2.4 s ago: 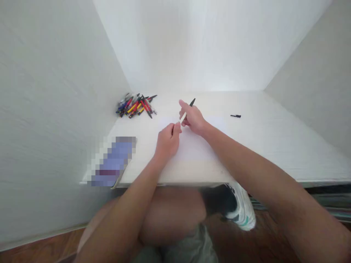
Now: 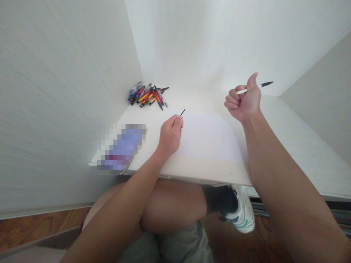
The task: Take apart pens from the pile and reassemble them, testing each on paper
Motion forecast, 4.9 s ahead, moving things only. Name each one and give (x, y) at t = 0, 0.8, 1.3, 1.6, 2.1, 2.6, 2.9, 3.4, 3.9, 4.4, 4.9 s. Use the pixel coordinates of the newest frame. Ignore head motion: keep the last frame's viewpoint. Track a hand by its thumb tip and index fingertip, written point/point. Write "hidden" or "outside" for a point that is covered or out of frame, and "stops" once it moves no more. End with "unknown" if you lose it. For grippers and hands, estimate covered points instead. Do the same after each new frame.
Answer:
white pen barrel with refill: (244, 91) (220, 101) (214, 103) (212, 105) (211, 102) (206, 113) (203, 119) (205, 106) (207, 103) (207, 103) (200, 101)
black pen top with clip: (182, 113) (195, 127) (196, 134) stops
black pen grip section: (267, 84) (238, 88) (230, 88) (226, 87) (217, 85) (186, 114) (187, 119) (192, 119) (191, 116) (189, 118) (183, 115)
left hand: (184, 117)/(182, 128) (194, 130)/(198, 125) (195, 136)/(200, 131) (195, 135)/(200, 130) (191, 137)/(200, 128) (185, 119)/(177, 113) (190, 121)/(188, 119) (194, 122)/(191, 127) (187, 116)/(189, 129) (186, 110)/(185, 130) (180, 109)/(177, 129)
right hand: (250, 65)/(235, 93) (223, 76)/(219, 102) (213, 81)/(214, 106) (203, 91)/(210, 108) (198, 110)/(198, 110) (191, 121)/(195, 127) (192, 106)/(200, 119) (194, 89)/(201, 111) (185, 99)/(199, 117) stops

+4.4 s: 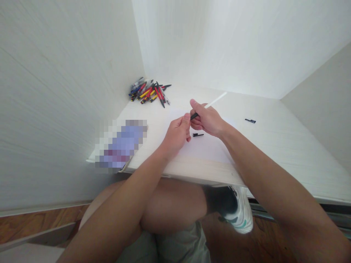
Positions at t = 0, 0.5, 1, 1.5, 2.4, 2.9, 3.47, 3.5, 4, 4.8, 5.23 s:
white pen barrel with refill: (213, 102) (206, 99) (202, 104) (201, 104) (199, 107) (193, 108) (204, 127) (204, 127) (202, 125) hidden hidden
black pen grip section: (194, 116) (187, 113) (190, 114) (187, 114) (187, 112) (181, 109) (188, 122) stops
left hand: (190, 108)/(188, 129) (184, 107)/(180, 127) (185, 113)/(182, 129) (182, 107)/(180, 128) (186, 113)/(184, 113) (177, 107)/(177, 113) (185, 121)/(187, 119) (186, 122)/(188, 120) (184, 123)/(186, 123) (185, 124)/(187, 123) (183, 121)/(182, 128)
right hand: (190, 97)/(201, 117) (189, 98)/(202, 117) (195, 90)/(205, 109) (194, 91)/(201, 111) (198, 95)/(200, 103) (193, 96)/(197, 104) (194, 125)/(201, 132) (195, 126)/(201, 133) (196, 127)/(203, 131) (193, 127)/(195, 133) (190, 126)/(192, 131)

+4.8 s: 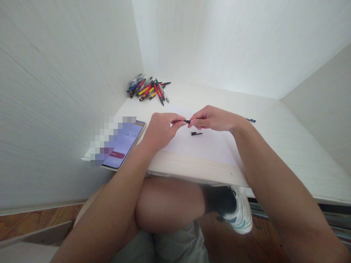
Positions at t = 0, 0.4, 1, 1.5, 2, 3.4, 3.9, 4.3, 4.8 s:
black pen grip section: (186, 121) (186, 119) (183, 120) (179, 116) (179, 115) (180, 116) (181, 115) (179, 116) (176, 115)
left hand: (184, 122)/(186, 122) (182, 119)/(181, 126) (181, 114)/(175, 128) (174, 110)/(170, 124) (176, 110)/(174, 124) (176, 111)/(172, 125) (175, 109)/(173, 124) (175, 111)/(171, 124) (173, 114)/(169, 120)
right hand: (192, 125)/(195, 131) (190, 124)/(191, 130) (188, 124)/(190, 130) (183, 118)/(186, 125) (181, 115)/(183, 124) (182, 116)/(181, 122) (181, 116)/(180, 118) (187, 115)/(186, 124) (181, 115)/(183, 118)

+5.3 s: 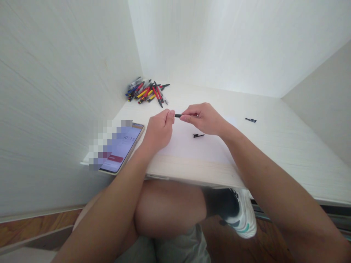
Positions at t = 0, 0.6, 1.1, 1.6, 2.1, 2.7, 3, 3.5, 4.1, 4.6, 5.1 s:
white pen barrel with refill: (192, 115) (192, 117) (194, 118) (195, 118) (195, 121) (195, 124) (194, 124) (192, 124) (191, 123) hidden hidden
black pen grip section: (178, 115) (174, 114) (185, 123) (180, 121) (176, 113) (184, 115) (181, 114) (170, 110) (179, 113) (172, 110) (165, 109)
left hand: (173, 111)/(171, 125) (170, 110)/(164, 122) (183, 123)/(179, 132) (179, 115)/(171, 131) (182, 115)/(179, 121) (187, 110)/(189, 115) (185, 109)/(185, 113) (176, 101)/(176, 109) (178, 101)/(184, 104) (173, 99)/(178, 108) (160, 93)/(164, 104)
right hand: (182, 117)/(184, 123) (181, 115)/(183, 120) (189, 126)/(192, 133) (184, 122)/(188, 129) (182, 115)/(187, 124) (189, 116)/(194, 128) (186, 115)/(191, 127) (177, 114)/(181, 124) (181, 117)/(184, 127) (176, 114)/(179, 126) (176, 114)/(176, 119)

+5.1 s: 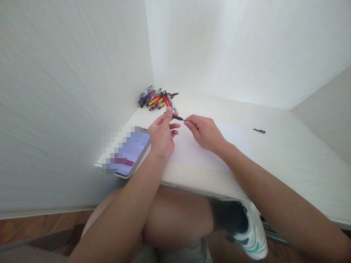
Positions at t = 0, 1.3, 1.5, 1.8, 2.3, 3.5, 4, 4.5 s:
white pen barrel with refill: hidden hidden hidden (197, 133) (199, 132) (206, 117) (202, 121) (201, 121)
black pen grip section: (176, 117) (179, 131) (179, 132) (181, 130) (176, 126) (174, 125) (176, 127) (177, 127)
left hand: (173, 103)/(175, 113) (190, 133)/(189, 133) (188, 133)/(191, 133) (186, 133)/(190, 132) (185, 125)/(186, 131) (181, 117)/(176, 120) (183, 122)/(178, 122) (177, 110)/(179, 122)
right hand: (186, 122)/(185, 127) (187, 134)/(192, 139) (191, 136)/(192, 139) (193, 136)/(190, 137) (197, 136)/(193, 136) (199, 111)/(205, 118) (195, 107)/(195, 127) (181, 123)/(183, 123)

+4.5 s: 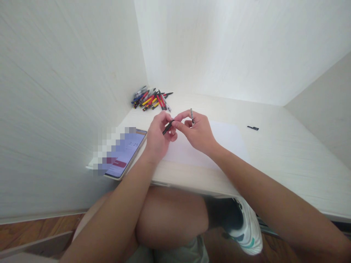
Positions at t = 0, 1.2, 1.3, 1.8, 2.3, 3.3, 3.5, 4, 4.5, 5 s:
white pen barrel with refill: (192, 120) (189, 124) (189, 125) (191, 124) (192, 126) (191, 130) (191, 130) (191, 131) (192, 133) (192, 127)
black pen grip section: (168, 127) (167, 128) (167, 128) (169, 124) (172, 130) (171, 134) stops
left hand: (168, 110)/(170, 121) (146, 104)/(165, 123) (146, 104)/(165, 124) (169, 112)/(167, 121) (173, 131)/(176, 129) (178, 120)/(179, 117) (177, 120)/(179, 119) (176, 117)/(176, 120) (165, 112)/(164, 114) (171, 115)/(168, 116)
right hand: (173, 123)/(175, 123) (167, 127)/(170, 128) (167, 128)/(170, 128) (171, 126)/(171, 125) (188, 117)/(179, 117) (181, 123)/(183, 136) (182, 123)/(179, 130) (181, 125)/(182, 131) (182, 128)/(184, 134) (184, 122)/(185, 126)

